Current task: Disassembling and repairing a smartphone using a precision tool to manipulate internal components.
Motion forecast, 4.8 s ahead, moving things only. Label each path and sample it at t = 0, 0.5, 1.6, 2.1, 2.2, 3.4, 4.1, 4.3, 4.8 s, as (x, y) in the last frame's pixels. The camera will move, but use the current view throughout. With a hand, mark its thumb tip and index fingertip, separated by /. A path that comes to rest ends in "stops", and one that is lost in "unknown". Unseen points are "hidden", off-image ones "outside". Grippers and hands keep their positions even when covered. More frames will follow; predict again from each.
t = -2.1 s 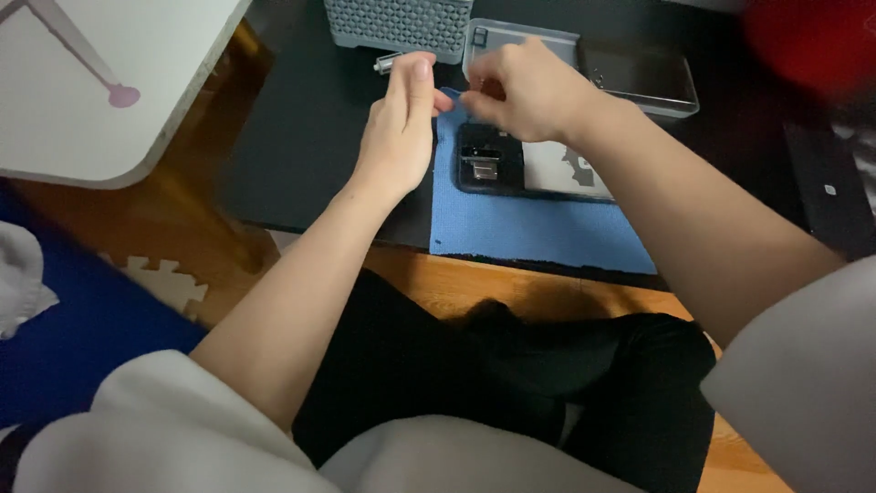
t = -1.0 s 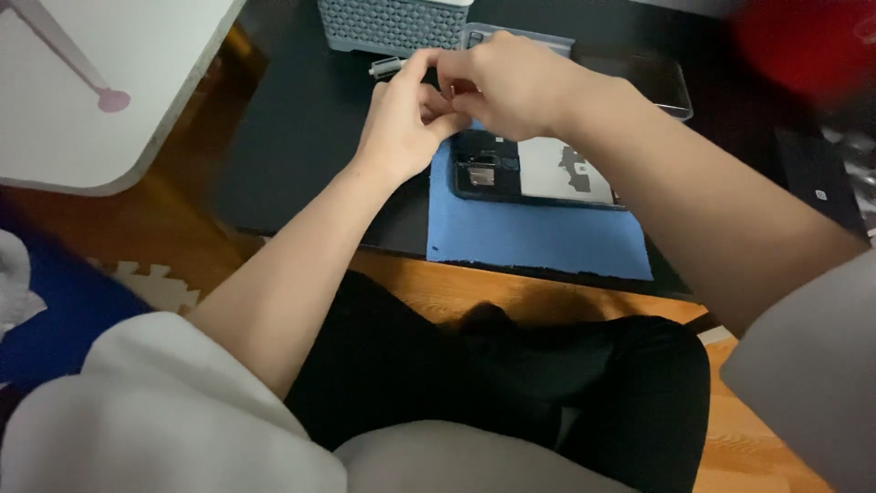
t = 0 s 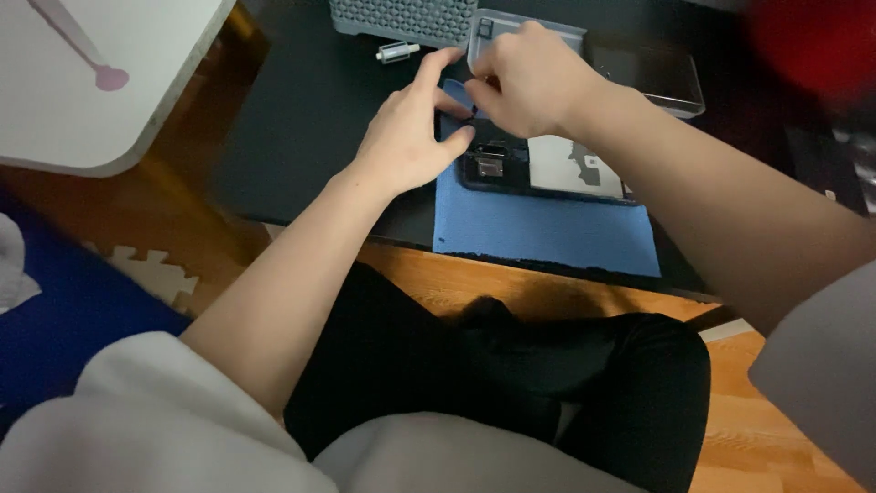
small silver precision screwdriver: (475, 104) (473, 104) hidden hidden hidden (672, 139) (673, 143) (674, 144) (683, 146)
left hand: (468, 134)/(463, 52) (468, 132)/(463, 52) (469, 135)/(464, 56) (467, 138)/(461, 56) (466, 137)/(461, 57) (549, 81)/(563, 86) (595, 81)/(595, 89) (591, 84)/(589, 93) (558, 53)/(563, 56)
right hand: (470, 80)/(501, 104) (468, 86)/(485, 85) (460, 94)/(487, 98) (486, 101)/(498, 103) (482, 102)/(494, 109) (666, 139)/(664, 140) (669, 139)/(656, 144) (668, 141)/(657, 145) (668, 150)/(670, 146)

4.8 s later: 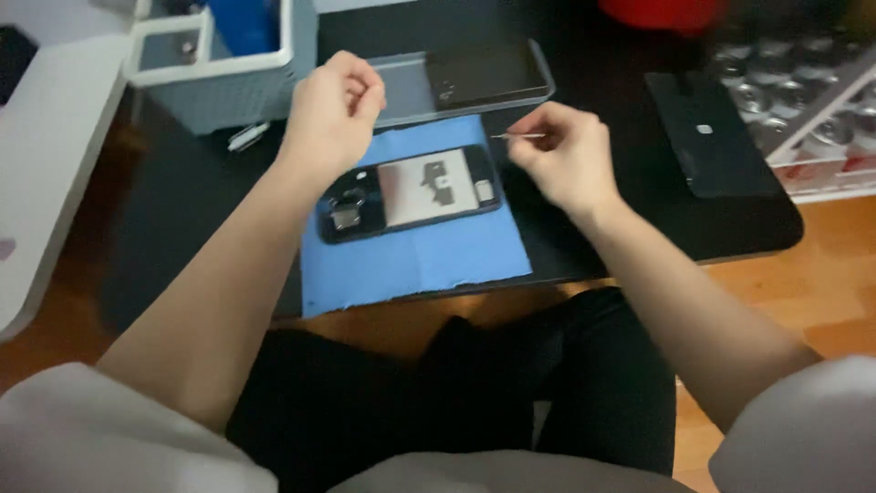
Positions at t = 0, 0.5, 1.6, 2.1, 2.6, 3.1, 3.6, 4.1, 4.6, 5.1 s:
small silver precision screwdriver: (521, 136) (390, 145) (314, 141) (295, 143) (295, 137) (297, 142) (292, 146) (304, 146) (313, 162) (317, 157)
left hand: (373, 91)/(379, 92) (299, 191)/(306, 176) (276, 160)/(295, 142) (267, 159)/(283, 152) (277, 159)/(302, 161) (285, 169)/(311, 169) (286, 172)/(309, 181) (296, 177)/(313, 173) (215, 151)/(323, 193) (278, 171)/(319, 191)
right hand: (510, 143)/(510, 139) (385, 156)/(379, 152) (303, 137)/(300, 141) (279, 140)/(284, 143) (277, 132)/(288, 138) (279, 139)/(296, 146) (268, 142)/(295, 163) (284, 145)/(308, 164) (302, 165)/(327, 166) (307, 165)/(326, 166)

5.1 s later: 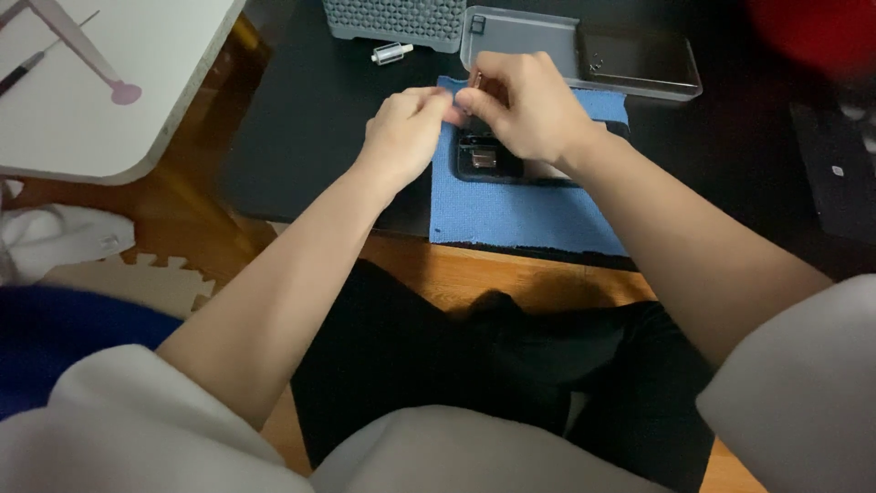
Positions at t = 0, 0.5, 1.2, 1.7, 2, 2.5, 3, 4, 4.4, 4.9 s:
small silver precision screwdriver: (474, 90) (489, 84) (533, 93) (528, 97) (514, 87) (489, 93) (484, 95) (465, 96) (472, 90) (455, 86)
left hand: (443, 91)/(464, 125) (443, 118)/(456, 106) (438, 113)/(461, 118) (463, 115)/(470, 114) (467, 121)/(473, 116) (461, 123)/(460, 91) (459, 125)/(454, 93) (434, 126)/(449, 94) (465, 137)/(455, 84) (471, 119)/(462, 88)
right hand: (460, 95)/(477, 102) (475, 82)/(493, 98) (520, 86)/(526, 107) (517, 86)/(524, 106) (513, 71)/(512, 94) (478, 82)/(486, 96) (472, 87)/(479, 101) (456, 102)/(465, 109) (462, 89)/(482, 116) (451, 99)/(458, 82)

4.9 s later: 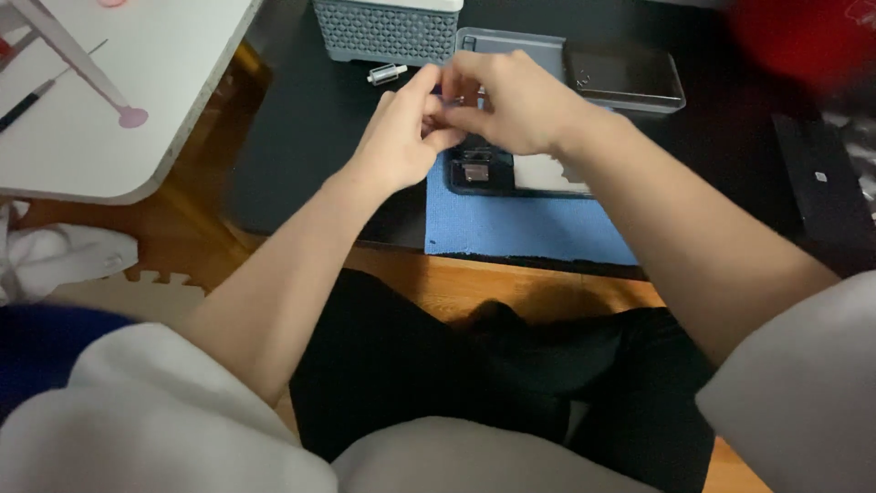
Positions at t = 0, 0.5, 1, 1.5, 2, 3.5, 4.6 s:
small silver precision screwdriver: (446, 104) (453, 104) (460, 104) (457, 102) (454, 99) hidden (661, 143)
left hand: (463, 134)/(453, 106) (471, 140)/(459, 79) (463, 136)/(469, 91) (464, 150)/(464, 107) (453, 134)/(453, 126) (418, 127)/(440, 80) (561, 79)/(566, 87)
right hand: (444, 116)/(449, 100) (426, 110)/(471, 123) (458, 117)/(464, 114) (428, 113)/(465, 126) (454, 113)/(455, 93) (440, 112)/(468, 115) (665, 128)/(665, 167)

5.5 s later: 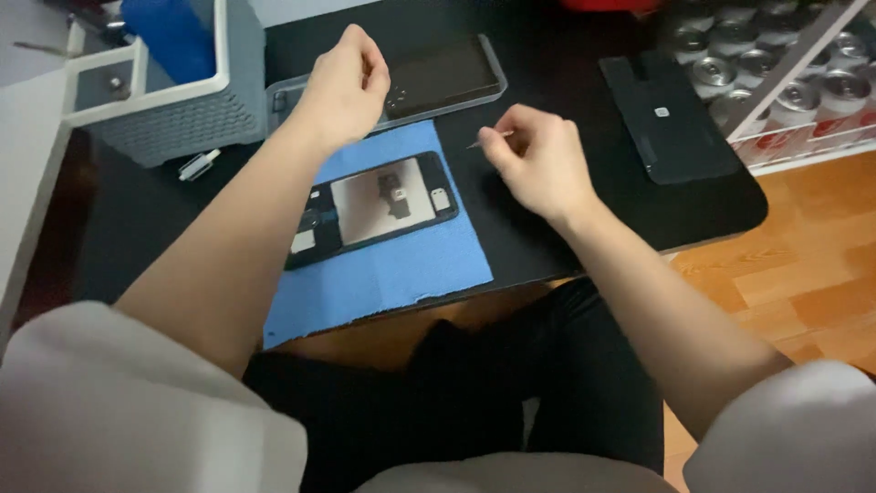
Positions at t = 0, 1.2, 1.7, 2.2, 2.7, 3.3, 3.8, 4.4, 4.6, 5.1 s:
small silver precision screwdriver: (491, 138) (319, 181) (313, 174) (304, 172) (282, 173) (264, 202) (263, 198) (263, 208) (261, 219) (264, 227)
left hand: (380, 78)/(384, 73) (297, 202)/(288, 193) (294, 201)/(282, 194) (287, 200)/(274, 195) (231, 186)/(237, 148) (138, 239)/(213, 171) (130, 247)/(195, 176) (118, 256)/(204, 189) (116, 265)/(206, 198) (132, 276)/(211, 205)
right hand: (483, 130)/(497, 150) (316, 177)/(314, 182) (304, 166)/(309, 174) (288, 163)/(307, 184) (264, 167)/(302, 177) (254, 208)/(276, 205) (251, 201)/(270, 199) (252, 212)/(271, 210) (249, 223)/(268, 222) (253, 232)/(270, 229)

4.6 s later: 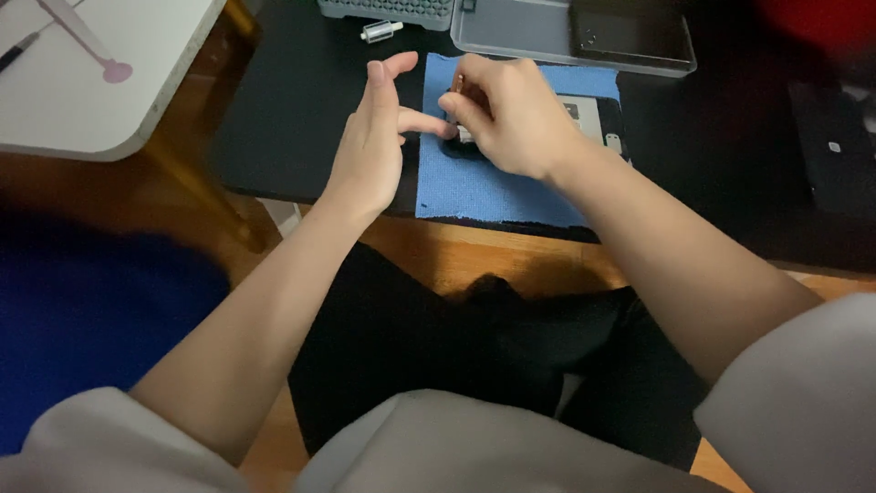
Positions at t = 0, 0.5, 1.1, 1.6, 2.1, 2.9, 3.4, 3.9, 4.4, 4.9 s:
small silver precision screwdriver: (454, 100) (455, 109) (454, 89) (453, 92) (453, 94) (454, 93) (454, 95) (452, 94) (463, 89) (508, 88)
left hand: (372, 74)/(418, 58) (384, 90)/(421, 67) (375, 72)/(413, 50) (375, 72)/(416, 53) (375, 72)/(413, 54) (374, 70)/(416, 53) (375, 72)/(413, 54) (368, 70)/(411, 50) (402, 103)/(400, 63) (453, 141)/(452, 133)
right hand: (443, 99)/(457, 106) (444, 109)/(459, 113) (443, 89)/(457, 93) (445, 93)/(462, 97) (444, 94)/(461, 101) (444, 93)/(461, 100) (444, 95)/(459, 100) (444, 96)/(460, 100) (453, 92)/(467, 104) (502, 79)/(503, 94)

